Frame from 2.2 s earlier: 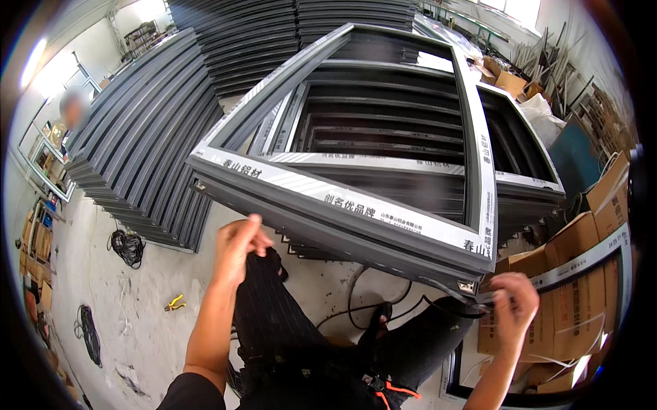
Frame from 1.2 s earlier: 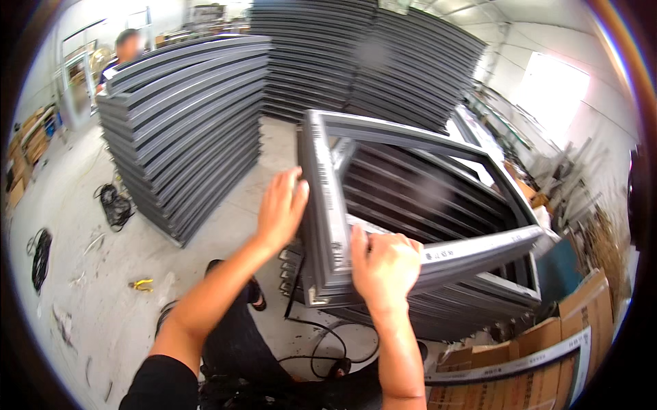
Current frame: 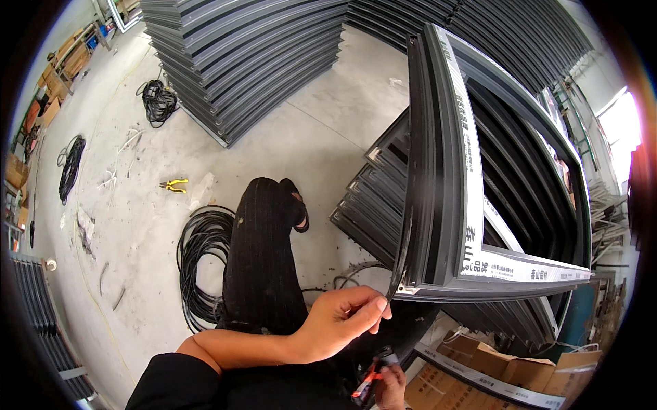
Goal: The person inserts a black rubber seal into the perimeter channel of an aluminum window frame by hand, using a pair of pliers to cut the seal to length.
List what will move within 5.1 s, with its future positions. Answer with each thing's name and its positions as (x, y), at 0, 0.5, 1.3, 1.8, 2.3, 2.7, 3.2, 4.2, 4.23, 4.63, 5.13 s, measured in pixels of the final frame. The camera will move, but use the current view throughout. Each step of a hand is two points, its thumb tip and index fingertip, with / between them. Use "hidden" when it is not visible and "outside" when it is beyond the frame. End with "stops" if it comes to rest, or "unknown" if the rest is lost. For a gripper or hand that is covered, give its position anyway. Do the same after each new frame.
black rubber seal strip: (394, 285) (398, 290) (411, 292) (404, 285) (403, 270) (402, 270) (377, 284) (389, 274) (390, 274) (391, 285) (393, 291)
orange-handled cutting pliers: (372, 375) (410, 367) (412, 323) (425, 345) hidden hidden hidden hidden hidden hidden hidden
left hand: (382, 301)/(387, 315) (375, 306)/(374, 317) (379, 310)/(372, 305) (373, 300)/(369, 299) (393, 291)/(403, 292) (400, 276)/(404, 285) (382, 223)/(391, 250) (407, 246)/(389, 265) (406, 250)/(388, 269) (405, 267)/(391, 285) (405, 271)/(386, 288)
right hand: (380, 370)/(373, 371) (400, 387)/(398, 360) (412, 347)/(415, 318) (416, 355)/(428, 337) (359, 373)/(374, 350) (359, 327)/(387, 305) (374, 348)/(382, 339) (383, 334)/(378, 328) (382, 334)/(378, 328) (382, 335)/(379, 329) (386, 336)/(384, 331)

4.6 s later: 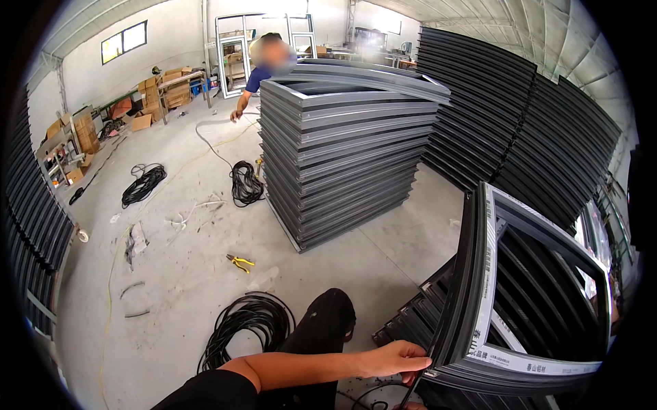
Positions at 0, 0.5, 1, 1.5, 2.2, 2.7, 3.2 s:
black rubber seal strip: (417, 380) (415, 386) (434, 388) (440, 382) (449, 383) (452, 380) (490, 385)
left hand: (432, 360)/(418, 374) (431, 363)/(413, 376) (421, 360)/(416, 379) (426, 372)/(411, 386) (443, 376)/(438, 381) (449, 375)/(442, 389) (447, 379)/(442, 391)
right hand: outside/(399, 407) outside/(403, 409) outside/(455, 407) (458, 393)/(465, 385) (463, 389)/(467, 381) (464, 392)/(469, 380) (571, 355)/(578, 346)

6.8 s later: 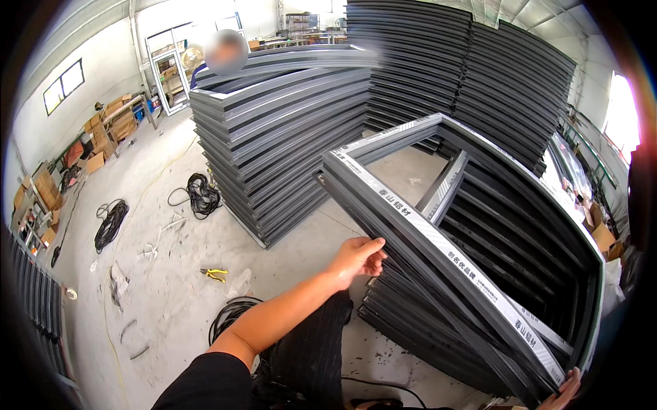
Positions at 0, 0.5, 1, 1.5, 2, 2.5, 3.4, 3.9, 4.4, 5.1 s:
dark aluminum window frame with white tape: (477, 231) (477, 232) (477, 233) (482, 237) (483, 237) (481, 239) (485, 240) (486, 238) (490, 229) (497, 242)
black rubber seal strip: (452, 313) (452, 317) (453, 322) (468, 331) (476, 345) (461, 329) (480, 348) (490, 375) (473, 360) (462, 335)
left hand: (381, 239)/(378, 255) (299, 193)/(329, 199) (385, 242)/(391, 260) (401, 258)/(406, 281) (434, 294)/(435, 311) (390, 251)/(390, 273) (457, 322)/(450, 340) (450, 319)/(450, 332) (421, 270)/(420, 294) (433, 252)/(433, 273)

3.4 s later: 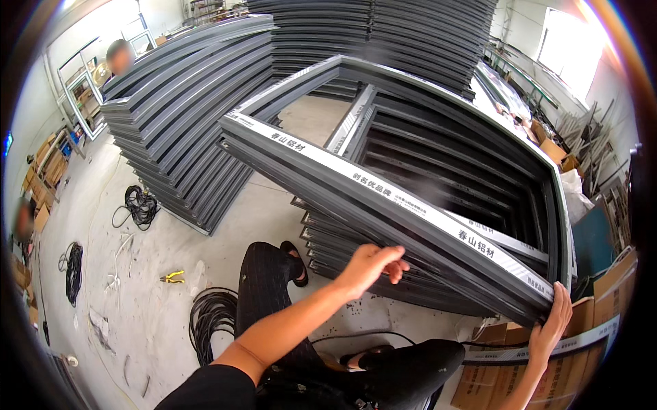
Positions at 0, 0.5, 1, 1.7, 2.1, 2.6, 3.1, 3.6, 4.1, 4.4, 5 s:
dark aluminum window frame with white tape: (416, 166) (416, 164) (416, 153) (427, 165) (428, 175) (433, 187) (433, 187) (433, 187) (433, 187) (433, 187) (437, 180)
black rubber seal strip: (436, 272) (449, 298) (406, 283) (388, 257) (420, 286) (436, 310) (436, 303) (454, 335) (460, 347) (462, 349) (445, 359)
left hand: (398, 249)/(399, 270) (386, 247)/(394, 262) (334, 203)/(343, 228) (347, 183)/(356, 206) (368, 208)/(364, 229) (391, 241)/(388, 257) (337, 180)/(336, 190) (416, 278)/(409, 293) (436, 311)/(427, 332) (431, 304)/(428, 329) (391, 261)/(396, 260)
right hand: (548, 323)/(561, 285) (535, 318)/(548, 286) (509, 331)/(528, 303) (473, 347)/(481, 325) (482, 393)/(499, 378) (490, 393)/(495, 381) (480, 382)/(486, 374) (479, 390)/(481, 386) (481, 389)/(479, 382) (484, 380)/(488, 372) (518, 286)/(521, 294)

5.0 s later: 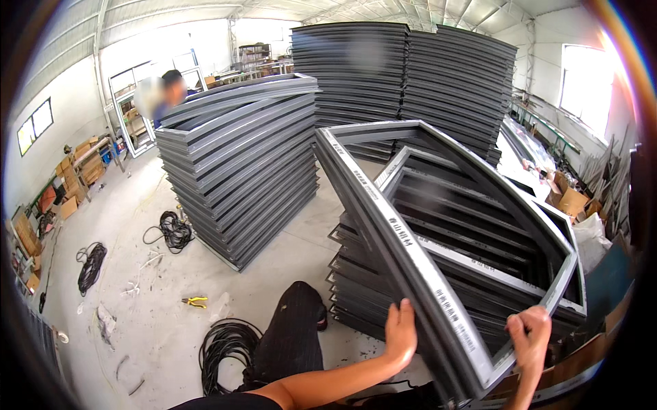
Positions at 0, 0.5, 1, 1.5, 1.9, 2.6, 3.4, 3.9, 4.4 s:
dark aluminum window frame with white tape: (452, 236) (463, 237) (458, 244) (448, 251) stops
black rubber seal strip: (436, 379) (346, 344) (338, 342) (337, 343) (336, 342) (331, 336) stops
orange-handled cutting pliers: outside outside outside outside outside outside (344, 379) (343, 378) (362, 390)
left hand: (400, 299)/(406, 301) (364, 252)/(371, 255) (328, 353)/(341, 366) (330, 359)/(345, 376) (333, 360)/(343, 375) (322, 361)/(324, 364) (313, 359)/(315, 352) (310, 361)/(313, 353) (314, 354)/(314, 350)
right hand: (511, 318)/(516, 328) (437, 306)/(441, 313) (492, 332)/(502, 310) outside outside outside/(345, 409) (335, 385)/(343, 360) (335, 383)/(343, 361) (363, 393)/(372, 385)

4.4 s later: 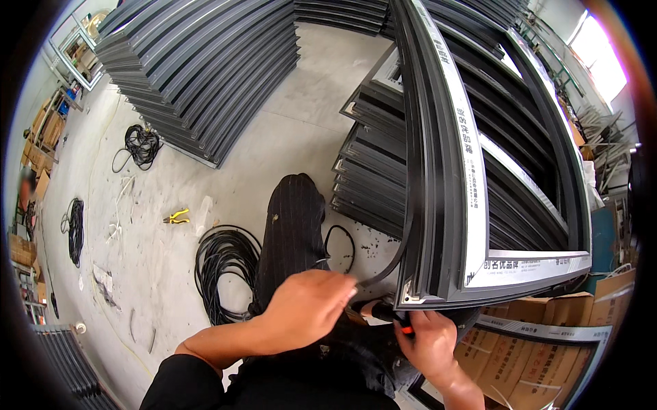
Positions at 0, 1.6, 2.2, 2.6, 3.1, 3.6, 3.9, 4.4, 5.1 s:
dark aluminum window frame with white tape: (498, 154) (498, 154) (498, 154) (498, 154) (498, 154) (498, 154) (498, 154) (498, 154) (476, 121)
black rubber seal strip: (382, 277) (394, 320) (399, 331) (427, 326) (437, 306) (437, 305) (436, 305) (436, 306) (458, 251)
orange-handled cutting pliers: (395, 319) hidden (394, 378) (394, 378) (394, 378) (394, 378) (394, 378) (394, 378) hidden
left hand: (351, 299)/(350, 292) (412, 221)/(396, 245) (408, 271)/(395, 288) (402, 285)/(387, 302) (401, 293)/(390, 312) (407, 298)/(396, 315) (405, 296)/(393, 315) (411, 305)/(401, 317) (352, 218)/(349, 251)
right hand: (401, 327)/(411, 318) (384, 383)/(376, 381) (400, 372)/(398, 369) (441, 350)/(453, 342) (457, 316)/(466, 306) (453, 317)/(460, 304) (454, 315)/(461, 303) (454, 314)/(461, 301) (550, 266)/(566, 240)

